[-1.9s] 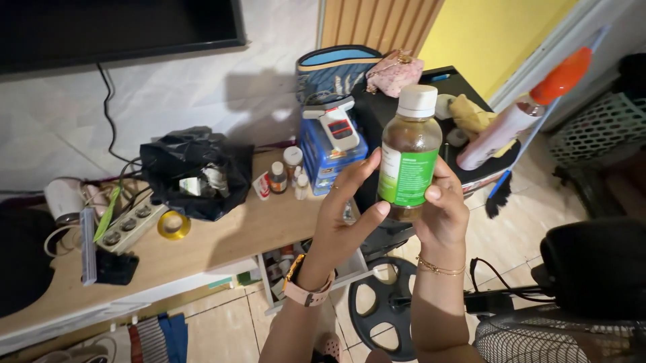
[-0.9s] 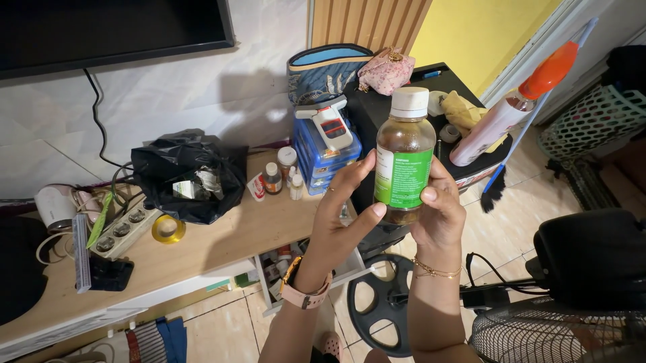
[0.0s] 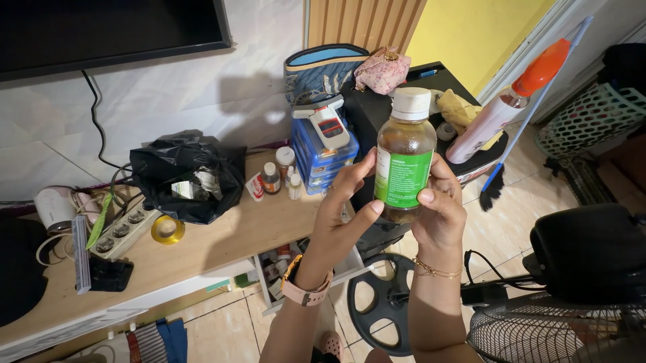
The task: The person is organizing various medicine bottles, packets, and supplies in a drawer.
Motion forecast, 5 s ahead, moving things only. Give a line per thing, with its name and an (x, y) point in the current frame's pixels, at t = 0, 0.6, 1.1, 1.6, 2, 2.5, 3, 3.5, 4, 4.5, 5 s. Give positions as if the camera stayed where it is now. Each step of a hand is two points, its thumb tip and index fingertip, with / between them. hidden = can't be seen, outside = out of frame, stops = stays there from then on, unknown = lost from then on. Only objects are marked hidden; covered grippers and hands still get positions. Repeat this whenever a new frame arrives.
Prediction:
brown syrup bottle with green label: (405, 157) (369, 182) (157, 184) (196, 204) stops
black plastic bag: (188, 178) (188, 178) (188, 178) (180, 186) (177, 183) (178, 199) (184, 206) stops
white medicine box: hidden hidden (267, 291) (267, 291) (267, 291) (275, 299) (275, 285) (290, 258) (307, 222) (339, 194) (373, 170)
left hand: (380, 205)/(373, 158) (376, 222)/(355, 174) (195, 189)/(165, 185) (172, 210)/(165, 198) (145, 223)/(134, 203) (186, 232)/(166, 214) (236, 308)/(216, 296) (293, 293)/(294, 271) (301, 247)/(323, 230) (332, 218)/(348, 202) (374, 231)/(349, 167)
right hand: (425, 191)/(413, 154) (391, 213)/(388, 181) (315, 233)/(308, 222) (253, 187)/(262, 182) (235, 146)/(239, 144) (287, 294)/(278, 291) (284, 288)/(276, 268) (295, 238)/(284, 232) (308, 189)/(312, 180) (354, 155)/(356, 133) (416, 138)/(412, 99)

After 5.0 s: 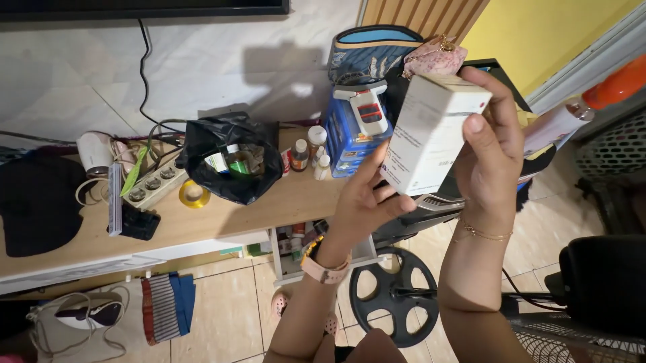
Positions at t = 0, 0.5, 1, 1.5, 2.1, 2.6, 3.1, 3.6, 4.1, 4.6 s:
white medicine box: (432, 136) (445, 140) (439, 147) (430, 161) (433, 166) (436, 167) stops
left hand: (410, 202)/(393, 140) (444, 203)/(405, 150) (443, 210)/(400, 161) (428, 217)/(394, 172) (429, 221)/(395, 175) stops
right hand: (472, 117)/(473, 80) (467, 115)/(462, 78) (460, 123)/(451, 82) (453, 141)/(444, 98) (457, 143)/(446, 103) (463, 144)/(448, 103) (463, 143)/(450, 104) (463, 144)/(450, 104) stops

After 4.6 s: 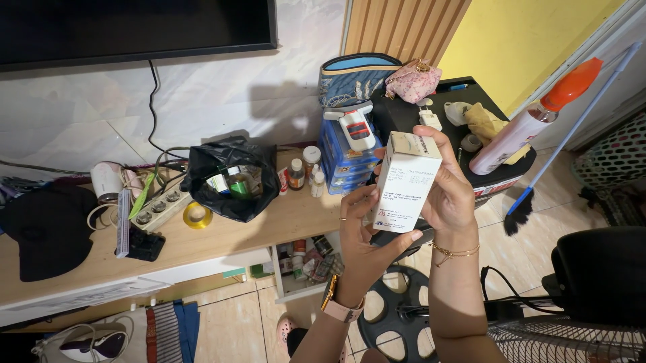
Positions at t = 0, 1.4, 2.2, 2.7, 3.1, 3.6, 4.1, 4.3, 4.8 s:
white medicine box: (407, 183) (406, 185) (385, 195) (380, 194) (380, 195) (378, 197) (378, 197) stops
left hand: (417, 236)/(379, 192) (417, 237)/(379, 193) (396, 221)/(359, 172) (388, 217)/(364, 175) (386, 217)/(361, 176) (384, 221)/(362, 180) (383, 222)/(360, 179) stops
right hand: (434, 161)/(417, 127) (434, 162)/(416, 130) (403, 186)/(397, 154) (402, 193)/(390, 183) (405, 196)/(388, 176) (402, 200)/(392, 191) (408, 203)/(390, 178) (404, 199)/(392, 181) (414, 206)/(399, 174)

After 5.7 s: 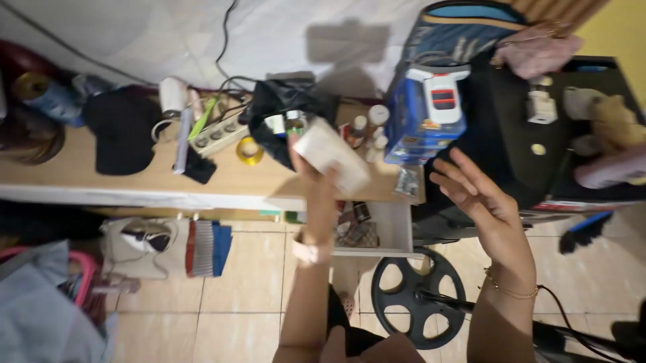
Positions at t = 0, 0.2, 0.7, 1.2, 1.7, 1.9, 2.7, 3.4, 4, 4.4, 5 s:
white medicine box: (331, 154) (267, 156) (283, 136) (313, 141) stops
dark jar with black lid: (361, 212) (361, 212) (361, 212) (361, 212) (356, 208) (349, 211) (388, 151) (370, 176) (369, 177) (376, 170) (376, 170)
white bottle with red label: hidden hidden hidden hidden hidden hidden hidden hidden hidden (342, 227) (421, 152)
left hand: (336, 166)/(294, 134) (252, 159)/(281, 144) (291, 135)/(264, 121) (302, 161)/(298, 143) (293, 244)/(288, 231) (323, 237)/(315, 221) (382, 186)/(369, 138) (333, 237)/(329, 227) (349, 219)/(337, 216) (334, 232)/(339, 235) (416, 184)/(413, 154)
right hand: (459, 195)/(454, 154) (418, 200)/(401, 188) (395, 194)/(383, 179) (368, 238)/(371, 236) (350, 226)/(364, 225) (356, 229)/(356, 223) (387, 190)/(413, 140) (365, 186)/(377, 173) (363, 185)/(378, 169) (387, 200)/(389, 190) (448, 139)/(428, 122)

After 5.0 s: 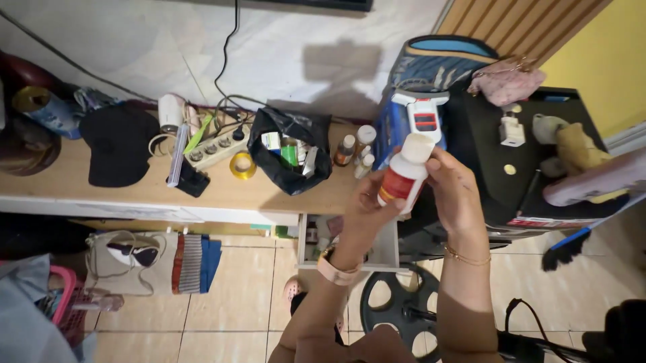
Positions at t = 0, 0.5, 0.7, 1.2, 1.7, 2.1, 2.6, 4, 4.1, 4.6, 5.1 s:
white bottle with red label: (406, 173) (491, 170) (501, 174) (499, 184) (499, 191) (495, 202) (493, 207) stops
left hand: (402, 202)/(400, 175) (481, 222)/(455, 168) (488, 226)/(457, 174) (472, 224)/(479, 214) (469, 233)/(452, 188) (458, 230)/(461, 199) (451, 232)/(461, 204) (463, 242)/(465, 206) (463, 241)/(464, 205) (456, 236)/(464, 206) (451, 231)/(469, 205)
right hand: (428, 162)/(411, 147) (526, 166)/(498, 134) (544, 172)/(499, 135) (536, 183)/(493, 141) (521, 201)/(522, 143) (489, 206)/(525, 160) (529, 204)/(524, 170) (534, 211)/(527, 173) (534, 210)/(529, 173) (525, 204)/(527, 173) (514, 203)/(525, 176)

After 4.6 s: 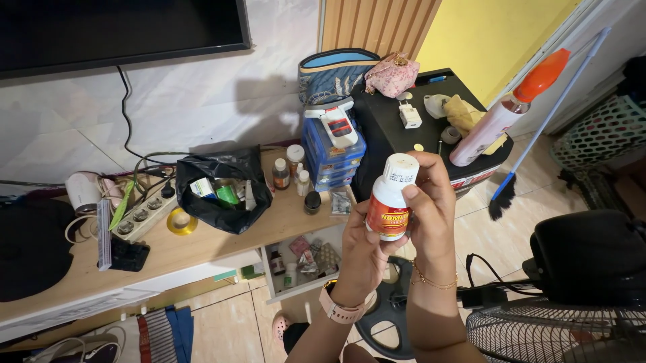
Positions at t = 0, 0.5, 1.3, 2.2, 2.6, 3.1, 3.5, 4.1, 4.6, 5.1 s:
white bottle with red label: (393, 197) (391, 197) (386, 202) (286, 213) stops
large pill blister pack: (326, 258) (326, 258) (326, 258) (326, 258) (319, 270) (324, 277) (301, 233) (311, 207) (323, 204) (345, 222)
left hand: (373, 230)/(377, 200) (367, 227)/(381, 199) (360, 224)/(385, 201) (274, 311)/(271, 302) (296, 300)/(292, 291) (295, 300)/(293, 290) (287, 255)/(289, 247) (300, 243)/(285, 205) (311, 232)/(297, 192) (245, 293)/(240, 282)
right hand: (410, 186)/(406, 160) (402, 187)/(405, 162) (391, 193)/(403, 168) (284, 213)/(291, 208) (325, 276)/(327, 270) (341, 275)/(347, 278) (334, 235)/(334, 233) (351, 241)/(363, 244) (371, 229)/(372, 227) (363, 232)/(363, 232)

